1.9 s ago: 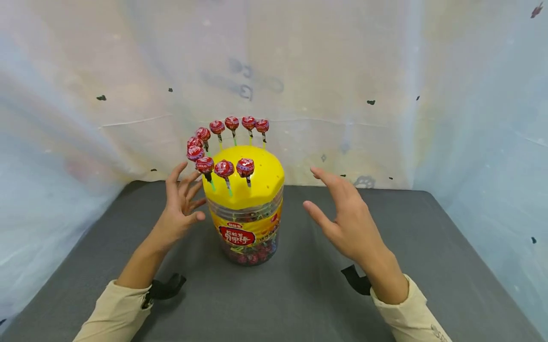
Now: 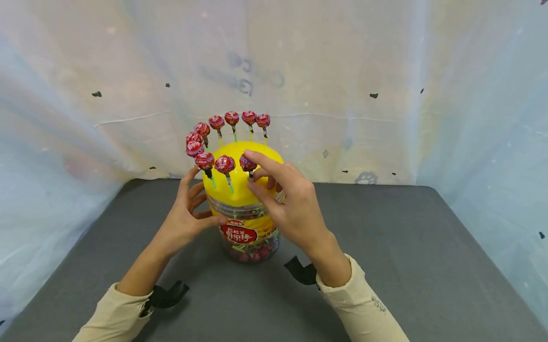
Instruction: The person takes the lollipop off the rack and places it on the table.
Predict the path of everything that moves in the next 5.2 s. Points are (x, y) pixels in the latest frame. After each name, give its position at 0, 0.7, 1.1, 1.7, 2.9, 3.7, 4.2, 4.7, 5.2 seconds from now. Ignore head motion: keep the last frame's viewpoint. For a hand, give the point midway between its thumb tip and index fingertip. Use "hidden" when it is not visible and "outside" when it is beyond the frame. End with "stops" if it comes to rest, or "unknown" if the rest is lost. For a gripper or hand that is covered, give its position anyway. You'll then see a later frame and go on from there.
red lollipop with yellow stick: (248, 166) (250, 167) (272, 159) (300, 188) (304, 189) (297, 208) (301, 215) stops
right hand: (244, 174) (247, 172) (266, 165) (294, 188) (298, 191) (291, 210) (294, 217) stops

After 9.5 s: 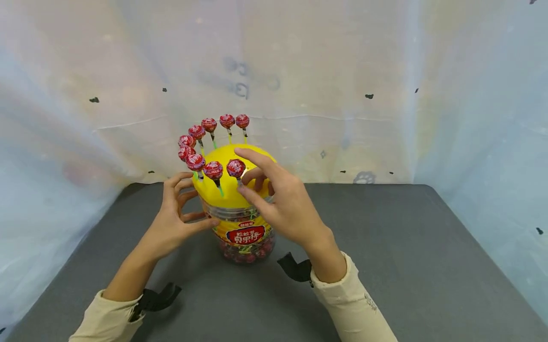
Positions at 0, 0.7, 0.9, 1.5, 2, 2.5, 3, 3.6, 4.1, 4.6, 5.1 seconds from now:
red lollipop with green stick: (236, 172) (238, 170) (241, 167) (252, 168) (279, 180) (295, 194) (303, 190) stops
right hand: (232, 175) (235, 175) (237, 172) (248, 172) (274, 185) (290, 197) (299, 195) (302, 193) stops

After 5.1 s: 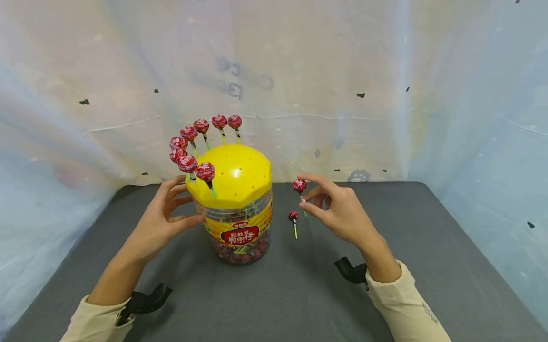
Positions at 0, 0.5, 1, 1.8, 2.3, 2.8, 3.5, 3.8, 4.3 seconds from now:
red lollipop with green stick: (301, 189) (303, 190) (306, 197) (312, 211) (312, 216) stops
right hand: (297, 193) (298, 194) (301, 199) (308, 214) (309, 218) (310, 218) (311, 219) (312, 219) (313, 212)

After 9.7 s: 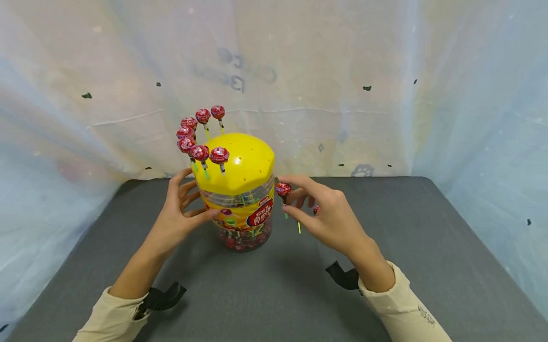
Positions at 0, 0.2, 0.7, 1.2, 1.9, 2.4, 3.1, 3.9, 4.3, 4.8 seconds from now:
red lollipop with green stick: (284, 193) (291, 193) (305, 191) (311, 187) (321, 187) (327, 197) (329, 210) (331, 220) stops
right hand: (278, 197) (285, 197) (299, 196) (306, 192) (315, 190) (321, 200) (324, 211) (326, 221) stops

